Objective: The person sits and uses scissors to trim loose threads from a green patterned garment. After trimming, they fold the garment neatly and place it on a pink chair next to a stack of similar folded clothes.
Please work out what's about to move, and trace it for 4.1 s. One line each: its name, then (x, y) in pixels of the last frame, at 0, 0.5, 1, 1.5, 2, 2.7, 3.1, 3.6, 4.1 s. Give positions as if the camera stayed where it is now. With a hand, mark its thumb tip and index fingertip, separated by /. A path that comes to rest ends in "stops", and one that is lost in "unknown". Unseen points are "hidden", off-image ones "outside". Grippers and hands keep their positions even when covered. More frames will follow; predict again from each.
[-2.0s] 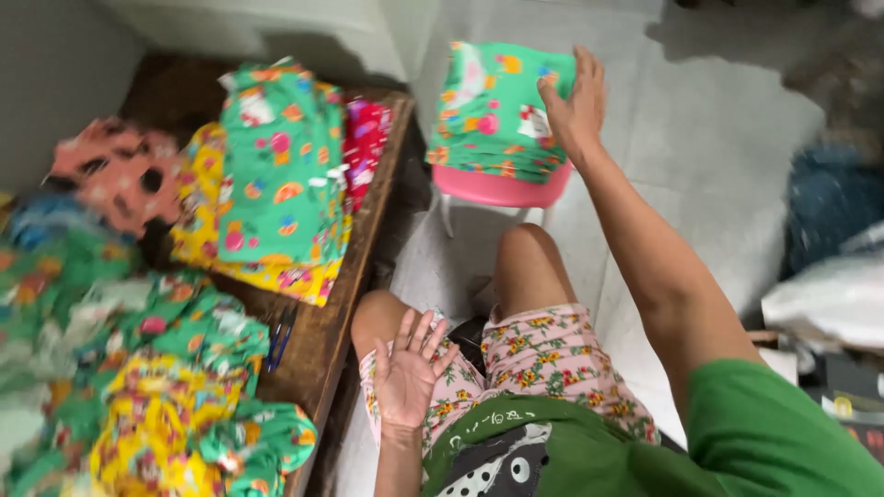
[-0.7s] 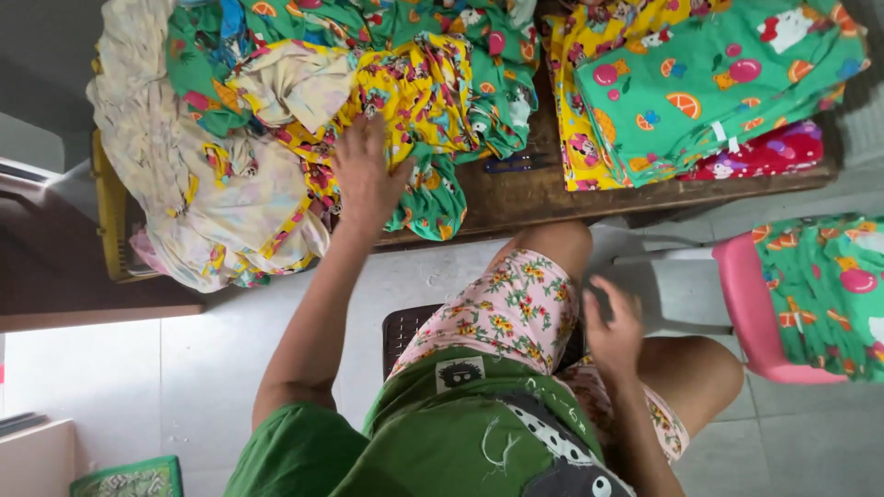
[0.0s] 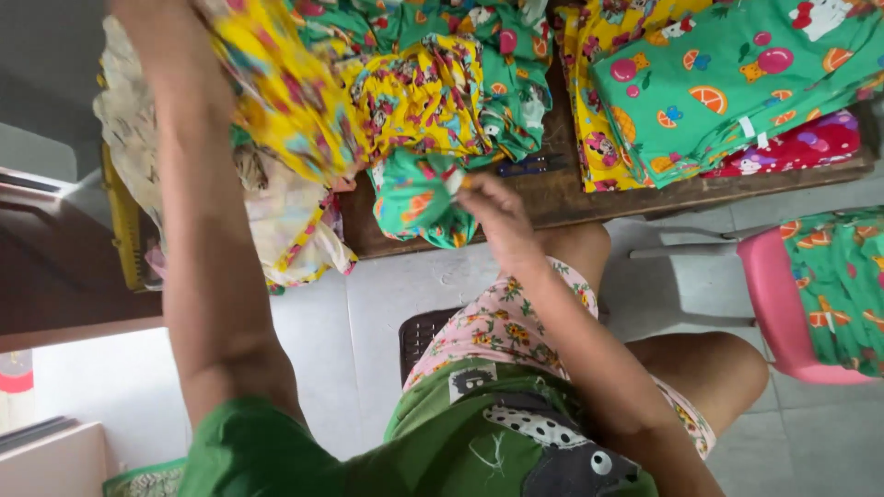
green patterned garment: (421, 200) (555, 308) (591, 339) (592, 343) (563, 309) (535, 300) (549, 308) (556, 304) (559, 306)
blue thread scissors: (530, 166) (530, 166) (530, 166) (530, 166) (530, 166) (570, 188) (662, 292) (661, 377) (656, 399)
yellow cartoon-print garment: (283, 90) (329, 95) stops
left hand: (244, 4)/(255, 22) (593, 259)/(632, 230) (605, 303)/(614, 296) (634, 330)/(653, 304) (585, 290)/(584, 290) (574, 337)/(578, 322) (591, 352)/(595, 339) (630, 366)/(630, 356) (626, 357)/(626, 350)
right hand: (461, 194)/(462, 186) (622, 286)/(612, 277) (690, 372)/(682, 357) (673, 352)/(666, 340) (592, 230)/(593, 220) (570, 205)/(584, 188) (671, 284)/(664, 278) (643, 368)/(654, 362) (641, 369)/(651, 365)

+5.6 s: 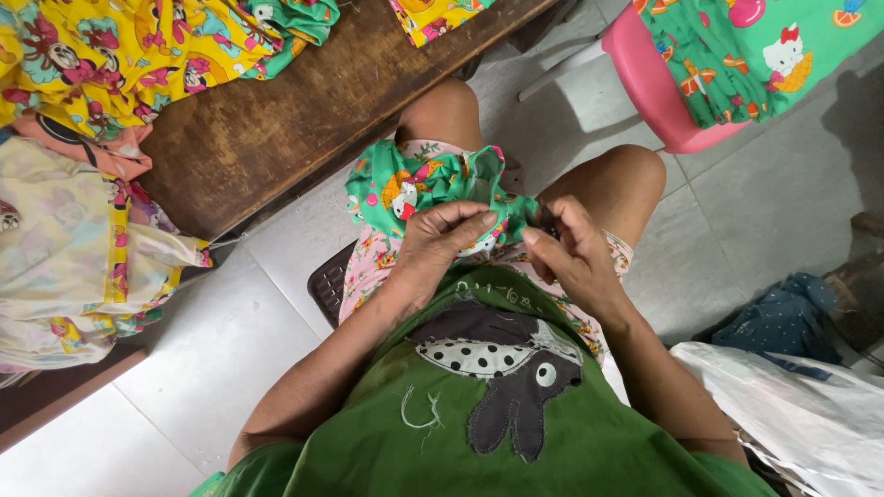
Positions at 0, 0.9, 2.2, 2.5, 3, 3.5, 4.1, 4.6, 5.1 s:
blue thread scissors: (547, 225) (530, 244) (558, 235) (537, 243) (544, 237) (542, 235) (540, 236) (568, 225) (565, 232)
left hand: (493, 218)/(495, 210) (499, 227)/(502, 219) (504, 221)/(497, 200) (506, 224)/(500, 201) (504, 220)/(496, 196) (508, 226)/(500, 200) (512, 228)/(503, 199) (510, 247)/(509, 213) (503, 242)/(521, 215)
right hand: (527, 235)/(530, 229) (516, 245)/(523, 270) (524, 240)/(530, 233) (520, 254)/(522, 246) (525, 244)/(528, 242) (521, 246)/(525, 245) (527, 240)/(526, 254) (532, 237)/(541, 219) (549, 234)/(541, 218)

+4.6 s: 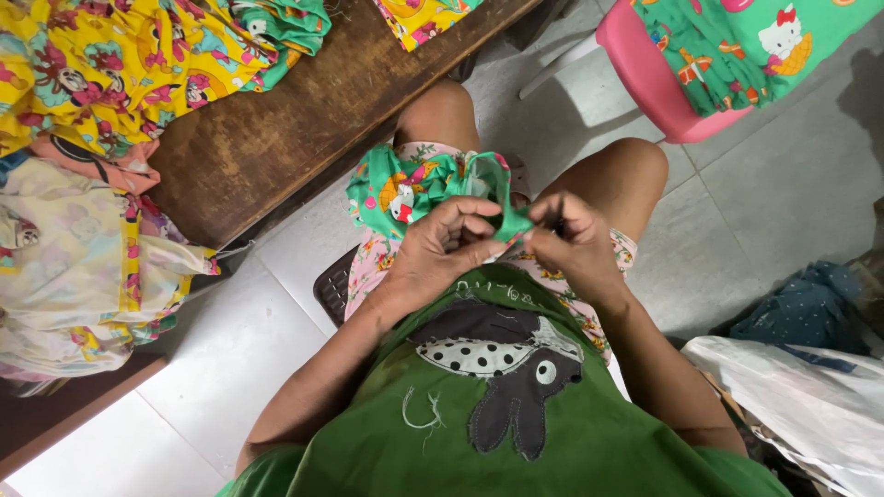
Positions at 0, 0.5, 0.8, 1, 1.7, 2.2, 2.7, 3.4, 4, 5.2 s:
green patterned garment: (431, 186) (426, 193) (421, 195) (406, 190) (428, 198) (416, 192) (420, 187) (427, 186) (428, 186) (457, 198)
blue thread scissors: (555, 221) (552, 226) (542, 235) (536, 240) (561, 215) (558, 234) (557, 248) (539, 239) (540, 238) (600, 203)
left hand: (501, 245)/(498, 212) (491, 240)/(506, 213) (483, 221)/(506, 200) (490, 198)/(503, 176) (480, 204)/(492, 190) (497, 226)/(508, 203) (507, 232)/(511, 198) (513, 236)/(517, 197) (513, 239)/(521, 200) (375, 189)/(373, 160)
right hand: (523, 234)/(532, 216) (539, 231)/(531, 215) (522, 222)/(515, 208) (495, 230)/(528, 210) (524, 222)/(529, 210) (506, 237)/(515, 220) (551, 229)/(548, 222) (536, 249)/(532, 261) (534, 247)/(540, 271) (558, 203)/(575, 198)

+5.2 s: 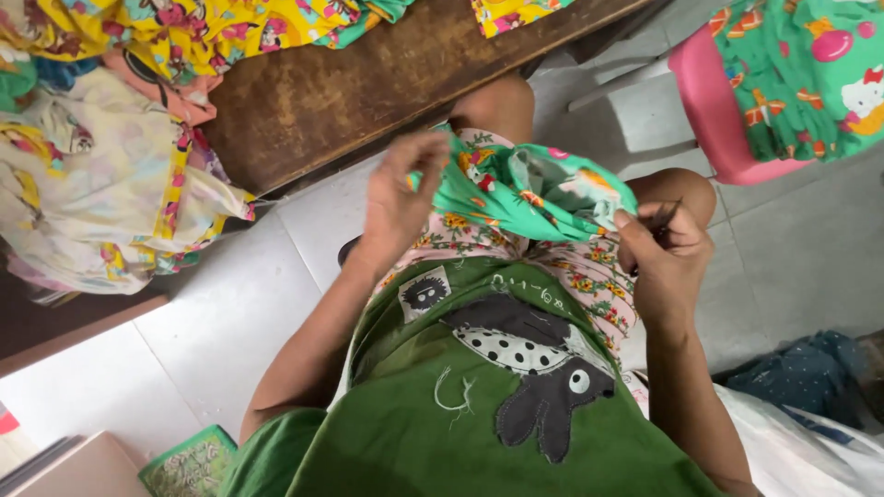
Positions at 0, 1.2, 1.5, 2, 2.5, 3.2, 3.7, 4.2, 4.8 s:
green patterned garment: (522, 191) (525, 183) (379, 180) (585, 267) (611, 247) (544, 196) (538, 190) (555, 189) (552, 180)
blue thread scissors: (663, 224) (676, 230) (686, 226) (718, 302) (668, 285) (630, 235) (629, 233) (653, 223) (621, 272)
left hand: (443, 166)/(452, 136) (428, 121)/(545, 129) (453, 149)/(524, 155) (483, 241)/(567, 236) (607, 370)/(652, 243) (549, 260)/(537, 221) (563, 264)/(558, 239) (557, 252)/(556, 252) (548, 242)/(557, 230)
right hand: (619, 215)/(638, 214) (626, 214)/(639, 213) (660, 195)/(670, 203) (650, 307)/(669, 278) (615, 276)/(626, 246) (597, 218)/(596, 221) (606, 211)/(599, 211) (622, 202)/(624, 204) (561, 242)/(576, 224)

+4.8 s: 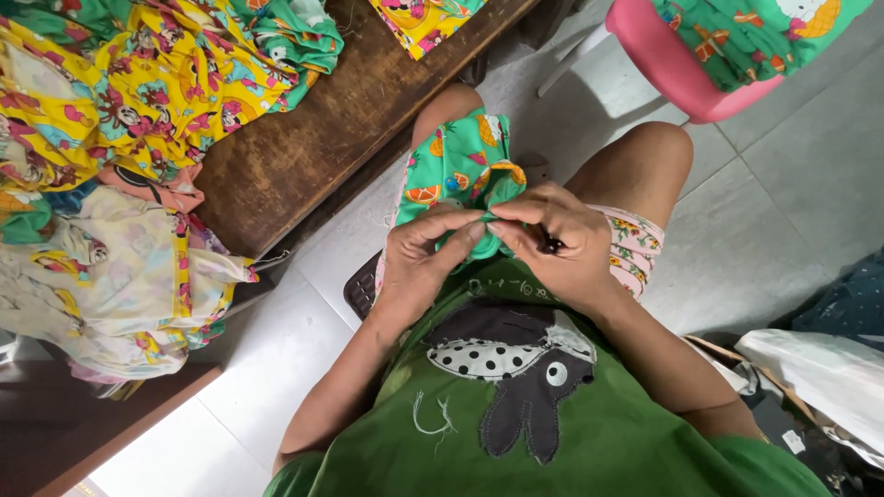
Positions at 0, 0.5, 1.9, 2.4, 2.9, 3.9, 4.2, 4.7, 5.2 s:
green patterned garment: (463, 173) (461, 174) (474, 168) (473, 169) (473, 168) (476, 171) (477, 170) (480, 164) (486, 161)
blue thread scissors: (548, 240) (560, 200) (543, 221) (553, 207) (565, 240) (576, 235) (591, 226) (553, 219) (557, 217)
left hand: (480, 230)/(485, 217) (495, 226)/(494, 216) (517, 223)/(515, 209) (517, 226)/(514, 210) (515, 224)/(517, 211) (524, 232)/(526, 217) (516, 224)/(517, 211) (517, 215)/(518, 203) (535, 219)/(532, 203)
right hand: (488, 227)/(492, 207) (507, 209)/(514, 205) (530, 234)/(527, 241) (546, 212)/(542, 234) (526, 239)/(535, 223) (534, 224)/(542, 216) (549, 219)/(555, 208) (541, 229)/(539, 238) (548, 222)/(544, 233)

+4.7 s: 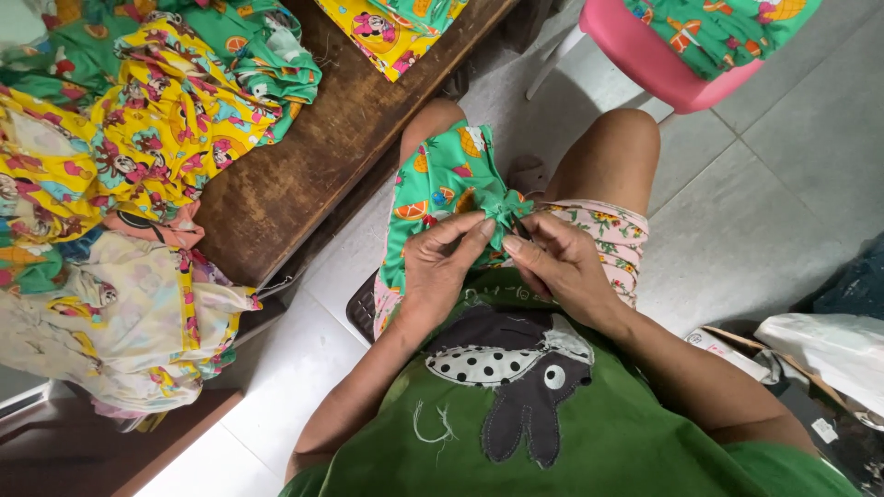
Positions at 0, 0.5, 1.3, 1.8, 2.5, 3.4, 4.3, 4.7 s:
green patterned garment: (447, 182) (452, 179) (454, 175) (464, 186) (354, 180) (306, 201) (438, 279) (468, 301)
blue thread scissors: (522, 231) (527, 227) (526, 225) (581, 189) (529, 113) (469, 77) (546, 266) (564, 294)
left hand: (489, 229)/(489, 216) (506, 232)/(502, 216) (505, 232)/(505, 217) (466, 211)/(470, 199) (374, 226)/(374, 215) (319, 258)/(323, 246) (474, 297)/(474, 280) (479, 314)/(488, 302)
right hand: (511, 242)/(511, 250) (518, 234)/(516, 245) (518, 235)/(518, 249) (551, 192)/(565, 187) (543, 126)/(547, 113) (458, 101)/(463, 89) (483, 329)/(484, 247) (496, 319)/(506, 299)

